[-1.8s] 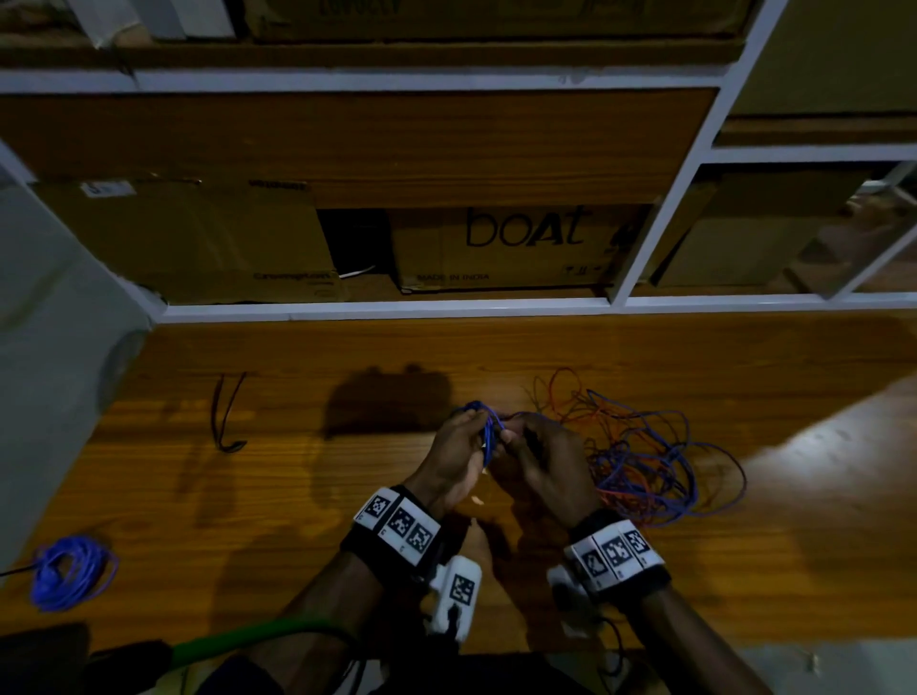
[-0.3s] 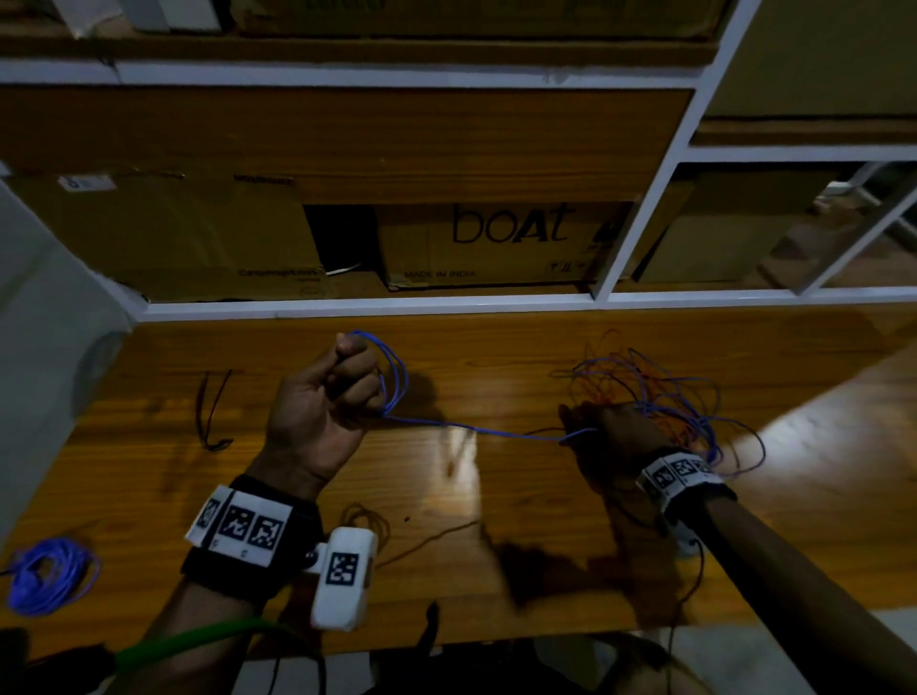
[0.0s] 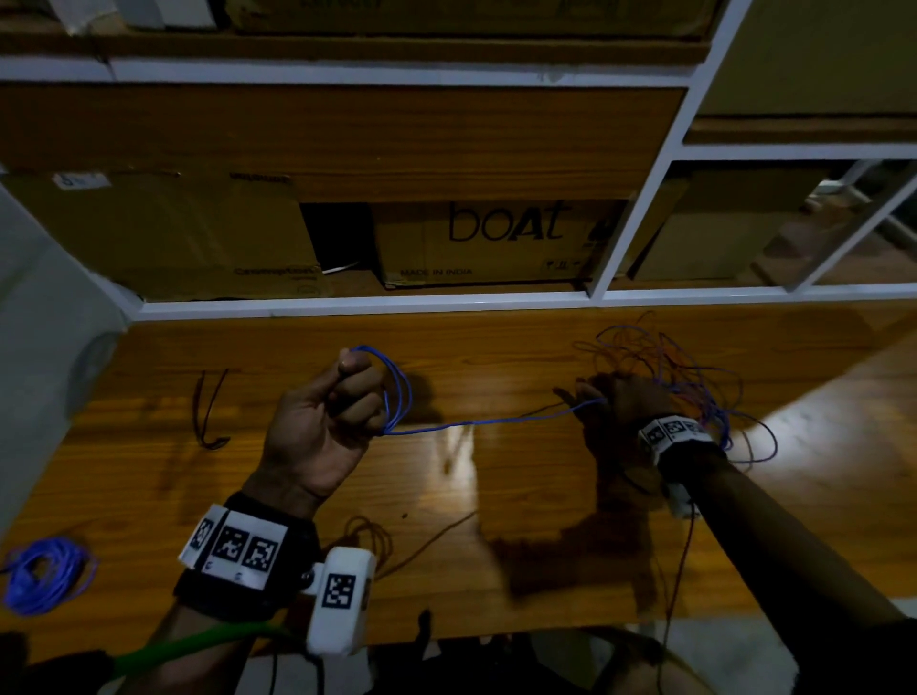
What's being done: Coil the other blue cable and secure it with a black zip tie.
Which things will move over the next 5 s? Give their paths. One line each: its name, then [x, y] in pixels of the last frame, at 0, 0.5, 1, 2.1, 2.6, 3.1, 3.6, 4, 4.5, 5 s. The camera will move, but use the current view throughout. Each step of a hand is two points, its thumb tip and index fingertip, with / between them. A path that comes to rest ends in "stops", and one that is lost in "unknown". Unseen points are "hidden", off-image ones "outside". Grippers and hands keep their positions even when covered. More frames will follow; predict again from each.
blue cable: [394, 394] [383, 403] [426, 394] [462, 436] [448, 440] [452, 441] [442, 410] [446, 388] [465, 417] [430, 396]
tangle of red and blue wires: [676, 387] [711, 402] [685, 412] stops
left hand: [356, 361]/[372, 370] [342, 371]/[353, 381] [384, 356]/[391, 372] [470, 438]/[477, 457] [447, 415]/[470, 427] [453, 394]/[476, 422] [436, 383]/[457, 393] [414, 367]/[415, 375] [441, 385]/[443, 395] [410, 363]/[403, 372]
right hand: [580, 393]/[592, 390] [609, 388]/[620, 387] [451, 439]/[440, 426] [498, 406]/[505, 428] [480, 401]/[479, 428] [467, 411]/[470, 433] [463, 427]/[445, 416] [475, 443]/[479, 469] [503, 455]/[524, 474] [544, 444]/[584, 468]

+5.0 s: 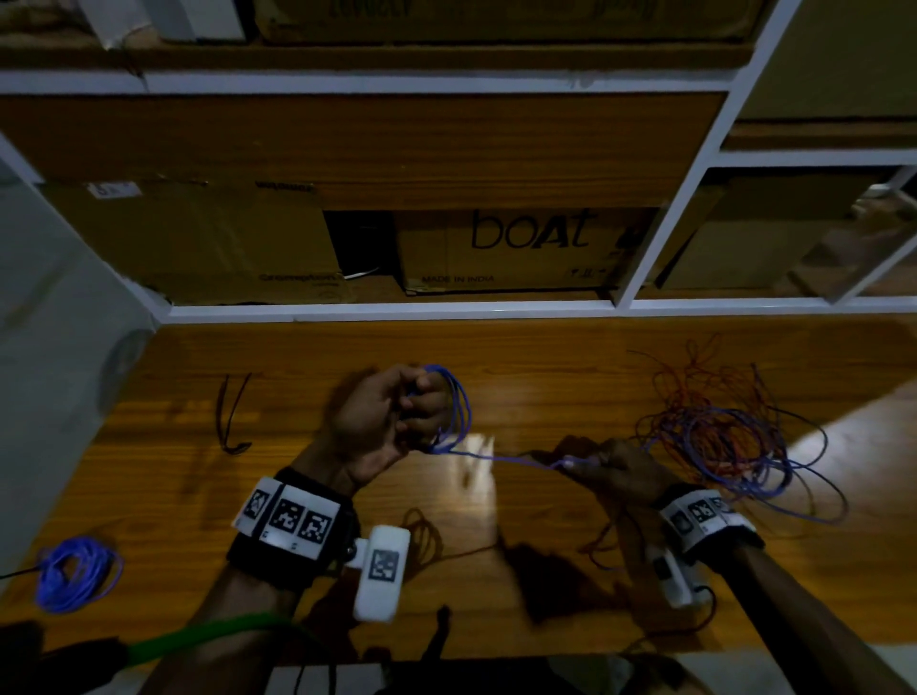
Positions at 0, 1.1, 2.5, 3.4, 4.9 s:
blue cable: [451, 411] [480, 428] [492, 435] [516, 465] [448, 521]
left hand: [432, 379]/[425, 389] [477, 396]/[510, 413] [477, 392]/[479, 422] [534, 478]/[537, 507] [474, 499]/[498, 517]
right hand: [567, 462]/[609, 489] [527, 442]/[498, 435] [532, 467]/[570, 474] [550, 441]/[548, 448] [479, 525]/[486, 543]

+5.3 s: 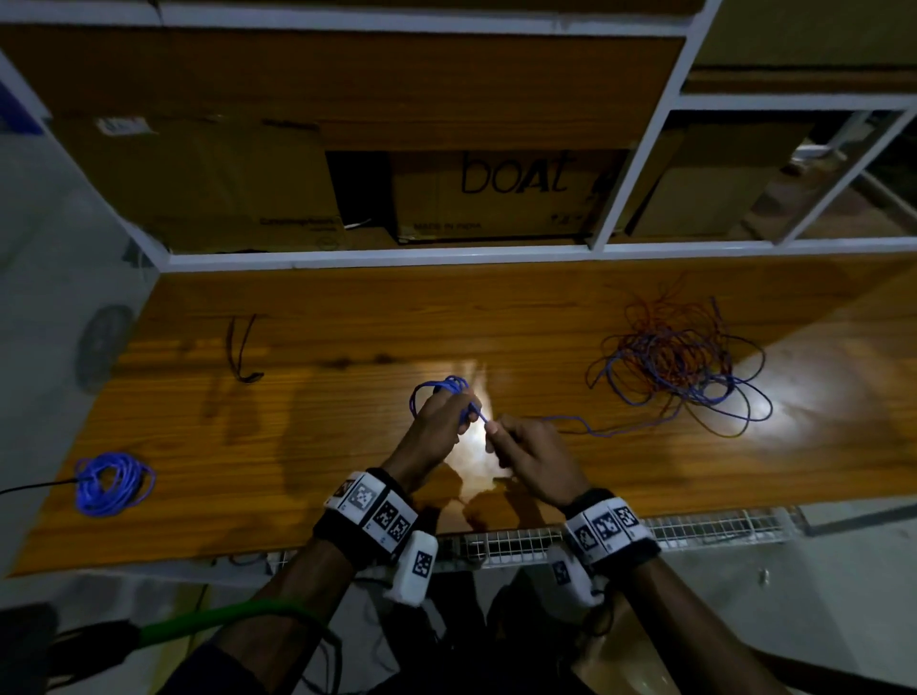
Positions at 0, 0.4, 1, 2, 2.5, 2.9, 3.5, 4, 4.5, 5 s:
blue cable: [447, 397] [451, 382] [493, 407] [496, 416] [490, 400] [487, 389] [484, 376] [495, 370] [506, 412] [517, 423]
left hand: [469, 389]/[478, 417] [440, 360]/[463, 379] [486, 369]/[482, 393] [514, 387]/[533, 425] [515, 391]/[521, 415] [502, 377]/[519, 399] [487, 363]/[513, 381] [470, 339]/[513, 354] [501, 366]/[508, 407] [528, 402]/[525, 443]
right hand: [490, 421]/[492, 452] [486, 428]/[495, 471] [507, 445]/[530, 470] [533, 409]/[516, 413] [517, 416]/[529, 423] [534, 421]/[531, 426] [538, 416]/[536, 426] [525, 424]/[524, 440] [569, 435]/[571, 447] [579, 360]/[585, 372]

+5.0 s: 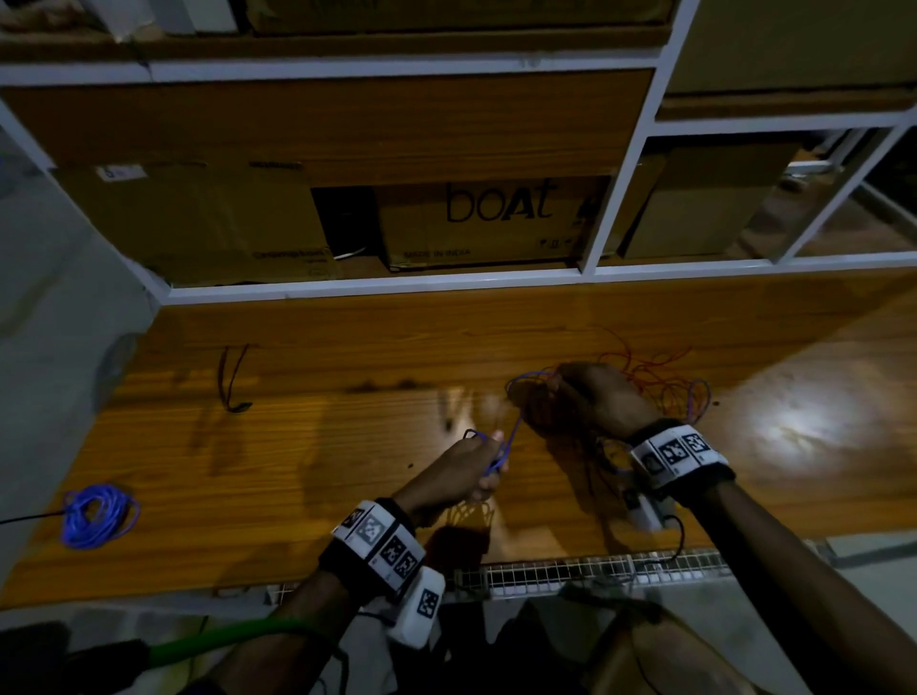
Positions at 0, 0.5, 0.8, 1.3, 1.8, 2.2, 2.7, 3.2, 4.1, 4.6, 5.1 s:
blue cable: [493, 454] [478, 427] [473, 414] [459, 409] [473, 407] [493, 458] [493, 480] [483, 441] [449, 407] [451, 396] [462, 478]
left hand: [500, 433]/[499, 476] [479, 380]/[508, 429] [475, 387]/[503, 412] [453, 383]/[485, 393] [448, 371]/[489, 374] [496, 422]/[504, 463] [505, 465]/[499, 502] [481, 406]/[496, 446] [436, 374]/[461, 385] [421, 357]/[457, 367] [479, 437]/[471, 476]
right hand: [558, 388]/[564, 401] [507, 426]/[488, 426] [504, 431]/[487, 421] [481, 456]/[487, 470] [485, 471]/[497, 493] [506, 481]/[528, 480] [524, 425]/[520, 417] [507, 407]/[504, 428] [475, 464]/[466, 471] [484, 471]/[474, 498] [526, 490]/[536, 499]

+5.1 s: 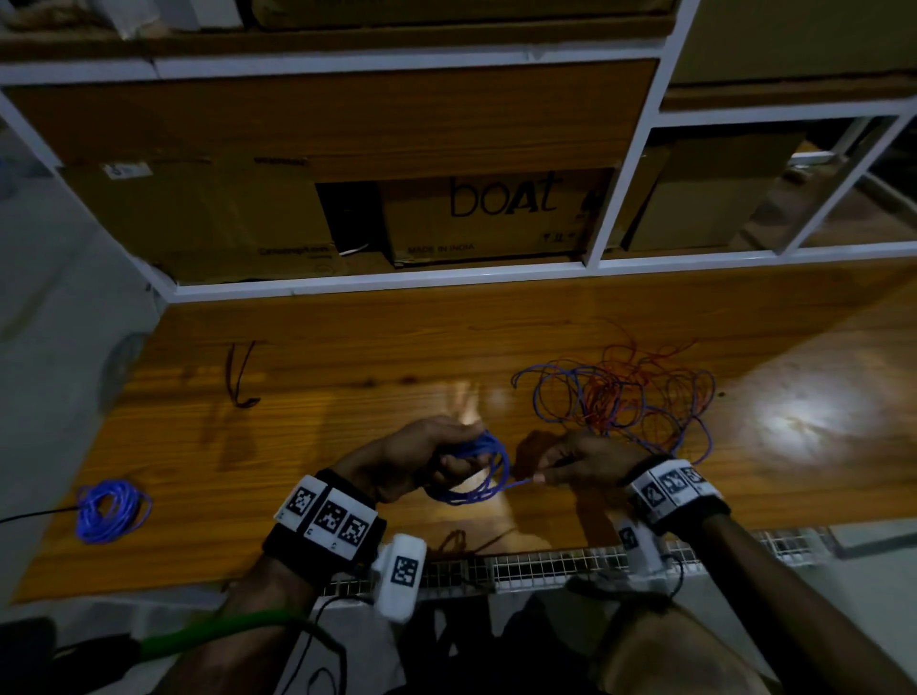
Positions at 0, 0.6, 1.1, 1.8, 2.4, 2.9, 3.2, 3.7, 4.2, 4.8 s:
blue cable: [471, 469] [478, 452] [450, 431] [447, 420] [487, 451] [476, 464] [485, 429] [486, 430] [463, 428] [384, 448]
left hand: [489, 427]/[482, 466] [479, 413]/[493, 468] [463, 405]/[478, 437] [443, 392]/[465, 400] [495, 409]/[498, 452] [495, 412]/[480, 447] [461, 387]/[479, 414] [467, 384]/[489, 401] [454, 400]/[458, 413] [353, 427]/[368, 441]
right hand: [535, 480]/[545, 489] [521, 422]/[523, 428] [487, 464]/[467, 428] [514, 421]/[509, 400] [482, 452]/[461, 400] [476, 430]/[480, 423] [507, 390]/[509, 400] [512, 391]/[511, 402] [479, 384]/[480, 396] [369, 396]/[371, 414]

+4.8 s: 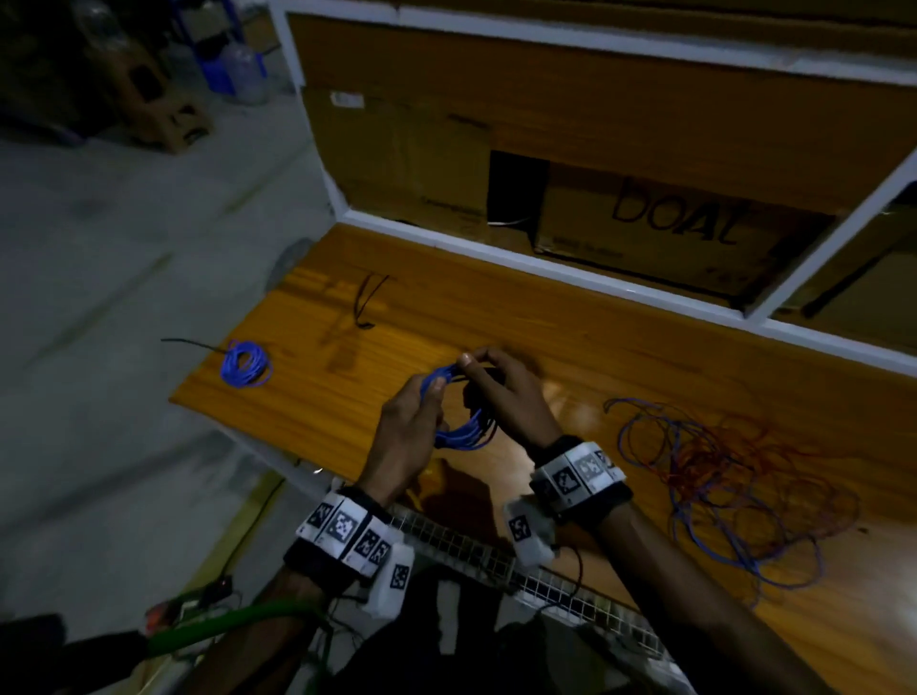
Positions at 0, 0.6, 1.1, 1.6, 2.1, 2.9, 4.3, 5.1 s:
blue cable: [458, 408] [350, 370] [311, 335] [308, 328] [332, 331] [458, 355] [497, 407] [495, 397]
black zip tie: [370, 297] [370, 297] hidden hidden hidden [497, 317] [512, 361] [498, 372]
left hand: [439, 378]/[446, 396] [325, 348]/[335, 374] [294, 314]/[305, 328] [295, 308]/[304, 322] [314, 306]/[331, 308] [450, 330]/[453, 344] [519, 363]/[508, 394] [508, 358]/[503, 382]
right hand: [463, 357]/[459, 374] [382, 319]/[389, 327] [376, 290]/[371, 294] [363, 280]/[366, 287] [394, 268]/[409, 274] [493, 323]/[496, 318] [508, 397]/[514, 390] [521, 386]/[526, 372]

